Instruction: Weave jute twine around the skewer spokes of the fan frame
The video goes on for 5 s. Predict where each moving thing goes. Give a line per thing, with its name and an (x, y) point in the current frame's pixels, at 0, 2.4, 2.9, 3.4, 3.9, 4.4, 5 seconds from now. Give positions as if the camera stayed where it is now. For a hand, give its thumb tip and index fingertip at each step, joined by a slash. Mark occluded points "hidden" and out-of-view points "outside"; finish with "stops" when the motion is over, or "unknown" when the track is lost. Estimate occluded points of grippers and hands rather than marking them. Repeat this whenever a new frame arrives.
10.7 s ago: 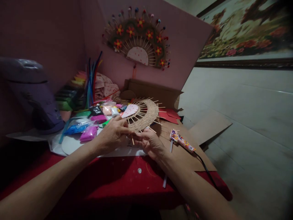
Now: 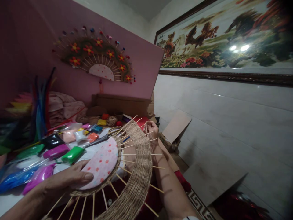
jute-woven skewer fan frame with dotted half-circle base: (119, 172) (120, 173) (120, 172) (110, 140) (100, 114) (119, 117) (133, 117)
left hand: (94, 173)/(98, 160) (95, 174)/(95, 162) (96, 174)/(103, 161) (97, 139)/(102, 139) (109, 127)/(109, 129) (115, 136)/(116, 132) (87, 146)/(87, 140)

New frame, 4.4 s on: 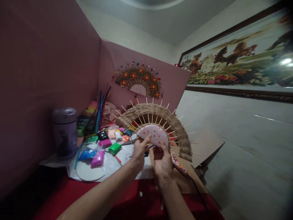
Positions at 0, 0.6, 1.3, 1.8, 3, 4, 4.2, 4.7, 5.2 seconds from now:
jute-woven skewer fan frame with dotted half-circle base: (154, 123) (164, 125) (157, 130) (159, 130) (156, 133) (154, 133) (153, 133) (153, 133) (159, 131)
left hand: (153, 136)/(151, 134) (129, 141)/(129, 136) (130, 141)/(129, 140) (130, 145)/(129, 145) (123, 131)/(127, 133) (127, 136)/(125, 137) (128, 136)/(125, 137) (128, 136)/(125, 137) (123, 132)/(127, 137)
right hand: (162, 141)/(162, 138) (165, 135)/(165, 133) (160, 139)/(161, 138) (161, 139)/(162, 138) (158, 142)/(160, 139) (155, 143)/(156, 140) (155, 143)/(156, 140) (155, 143)/(156, 140) (160, 140)/(161, 138)

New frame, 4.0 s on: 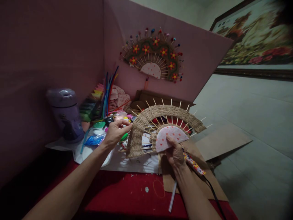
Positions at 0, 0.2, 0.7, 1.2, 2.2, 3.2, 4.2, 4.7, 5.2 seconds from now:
jute-woven skewer fan frame with dotted half-circle base: (167, 125) (166, 125) (166, 124) (173, 123) (176, 122) stops
left hand: (134, 126)/(131, 127) (134, 126)/(131, 127) (135, 127)/(131, 127) (129, 121)/(134, 126) (138, 134)/(137, 130) (136, 133)/(136, 129) (134, 129)/(134, 129) (135, 132)/(137, 131) (136, 132)/(137, 132)
right hand: (167, 136)/(168, 132) (167, 136)/(168, 133) (167, 136)/(168, 133) (174, 133)/(175, 131) (176, 132)/(177, 132) stops

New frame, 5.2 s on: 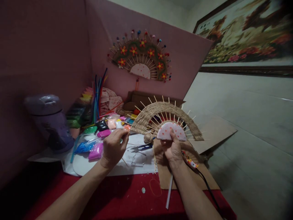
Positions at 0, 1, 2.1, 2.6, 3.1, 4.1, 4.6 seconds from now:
left hand: (128, 135)/(129, 134) (130, 131)/(130, 133) (124, 130)/(125, 131) (126, 130)/(124, 131) (132, 135)/(130, 136) (131, 134)/(132, 134) (130, 133)/(129, 135)

